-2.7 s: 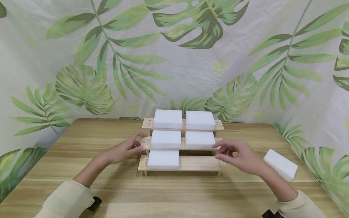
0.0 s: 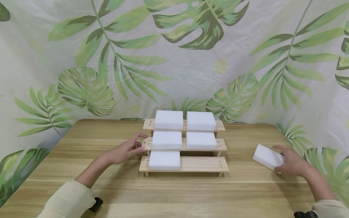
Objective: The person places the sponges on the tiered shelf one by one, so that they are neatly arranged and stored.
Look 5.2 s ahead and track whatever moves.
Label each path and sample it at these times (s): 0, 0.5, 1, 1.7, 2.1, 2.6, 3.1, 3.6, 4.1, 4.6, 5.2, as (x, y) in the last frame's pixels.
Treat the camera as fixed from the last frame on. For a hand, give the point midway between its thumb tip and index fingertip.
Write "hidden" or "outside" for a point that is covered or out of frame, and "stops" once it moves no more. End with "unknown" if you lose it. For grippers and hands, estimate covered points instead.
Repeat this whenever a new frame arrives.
white rectangular sponge: (268, 158) (260, 152) (253, 150) (250, 150) (249, 153) (244, 157) (232, 163) (222, 166) (214, 169) (208, 169) (204, 168)
right hand: (266, 156) (258, 155) (251, 152) (248, 152) (248, 156) (243, 160) (232, 164) (223, 168) (214, 171) (207, 171) (203, 170)

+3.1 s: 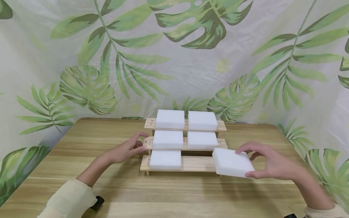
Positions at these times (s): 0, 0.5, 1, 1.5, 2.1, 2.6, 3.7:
white rectangular sponge: (233, 163) (223, 166) (215, 169) (209, 169) (205, 168) (205, 168) (204, 162)
right hand: (233, 164) (224, 168) (215, 171) (208, 170) (204, 170) (206, 170) (206, 164)

